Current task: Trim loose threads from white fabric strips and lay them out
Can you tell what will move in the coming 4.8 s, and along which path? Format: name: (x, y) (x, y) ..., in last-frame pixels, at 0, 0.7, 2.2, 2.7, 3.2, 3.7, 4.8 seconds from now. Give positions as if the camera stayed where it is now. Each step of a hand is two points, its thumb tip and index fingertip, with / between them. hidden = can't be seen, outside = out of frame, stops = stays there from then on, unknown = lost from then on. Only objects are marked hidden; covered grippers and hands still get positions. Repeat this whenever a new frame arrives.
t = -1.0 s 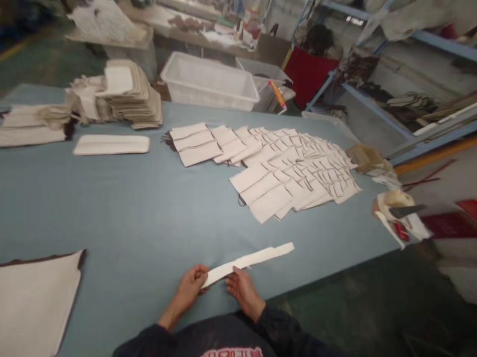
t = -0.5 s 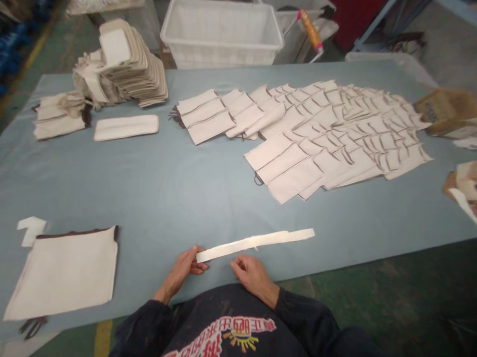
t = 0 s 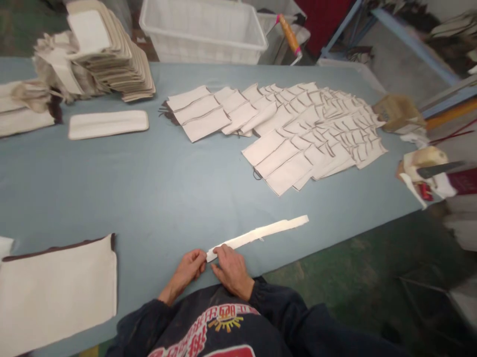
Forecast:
long cream fabric strip: (258, 234) (255, 236) (268, 227) (255, 234) (259, 235) stops
thin white strip: hidden hidden hidden (342, 225) (200, 273) (102, 337) outside
left hand: (210, 252)/(204, 265) (208, 256)/(201, 267) (233, 243)/(219, 249) (229, 239)/(215, 250) (186, 294)/(208, 263) (100, 328)/(139, 304) (136, 353)/(148, 293)
right hand: (215, 264)/(213, 256) (209, 263)/(207, 262) (335, 219)/(329, 223) (360, 221)/(344, 222) (210, 284)/(211, 272) (189, 302)/(197, 289) outside

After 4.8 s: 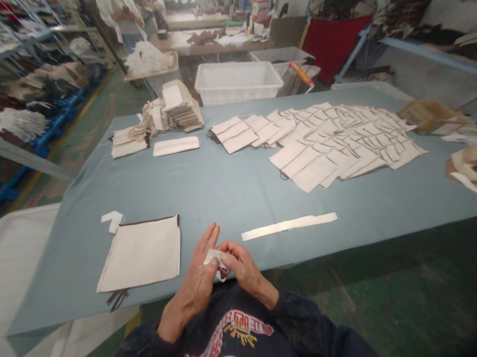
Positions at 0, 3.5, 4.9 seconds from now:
thin white strip: (217, 260) (134, 251) (136, 257)
beige pouch with brown lining: (142, 254) (124, 282) (144, 270)
left hand: (215, 256)/(217, 229) (107, 263)/(127, 268) (125, 257)/(142, 251)
right hand: (217, 253)/(218, 261) (116, 246)/(138, 255) (136, 245)/(141, 251)

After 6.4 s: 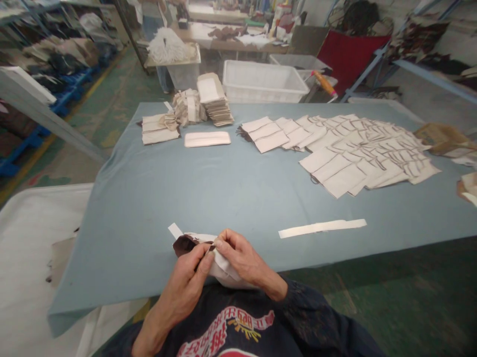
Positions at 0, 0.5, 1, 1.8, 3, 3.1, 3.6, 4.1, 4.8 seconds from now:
thin white strip: (222, 261) (221, 273) (248, 281) (254, 307) (260, 307) (260, 308) (263, 306) (257, 306) (245, 331)
beige pouch with brown lining: (215, 263) (215, 263) (237, 261) (248, 279) (255, 278) (255, 277) (247, 267) (245, 265) (236, 286)
left hand: (214, 253)/(216, 264) (209, 244)/(211, 257) (231, 234)/(234, 245) (232, 260)/(246, 261) (238, 263)/(252, 267) (239, 266)/(255, 267) (234, 243)/(238, 266) (245, 259)/(232, 274) (236, 277)/(216, 295)
right hand: (212, 241)/(220, 251) (212, 233)/(215, 245) (236, 240)/(225, 220) (240, 266)/(248, 262) (251, 266)/(254, 267) (252, 265)/(253, 268) (260, 258)/(255, 264) (255, 259)/(251, 263) (244, 278)/(240, 283)

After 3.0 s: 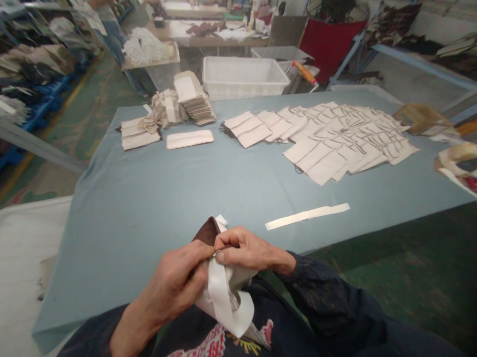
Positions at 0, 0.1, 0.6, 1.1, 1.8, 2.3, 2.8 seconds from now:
thin white strip: (224, 300) (223, 301) (223, 299) (219, 300) (209, 325) (214, 336) (234, 340)
beige pouch with brown lining: (221, 273) (221, 271) (212, 262) (210, 261) (202, 282) (211, 288) (210, 294)
left hand: (204, 260)/(217, 262) (205, 263)/(220, 262) (196, 241)/(204, 263) (210, 255)/(198, 271) (201, 274)/(184, 294) (213, 284)/(200, 307) (211, 302)/(205, 323)
right hand: (216, 261)/(222, 262) (217, 261)/(221, 263) (226, 253)/(220, 259) (219, 255)/(218, 258) (210, 274)/(208, 279) (216, 280)/(219, 287) (213, 281)/(230, 288)

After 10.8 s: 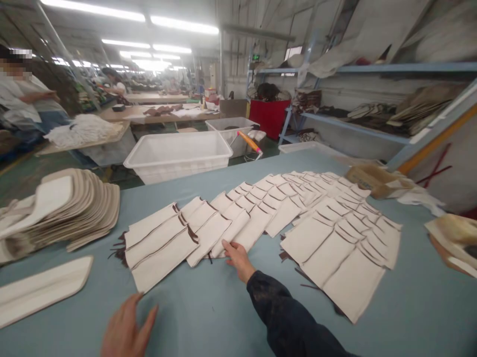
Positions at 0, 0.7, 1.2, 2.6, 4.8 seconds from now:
bunch of beige brown-edged pouches: (186, 237) (189, 264) outside hidden outside
left hand: (159, 297)/(151, 283) (170, 303)/(174, 300) outside unknown
right hand: (225, 240)/(228, 243) (224, 271)/(228, 263) outside/(246, 354) unknown

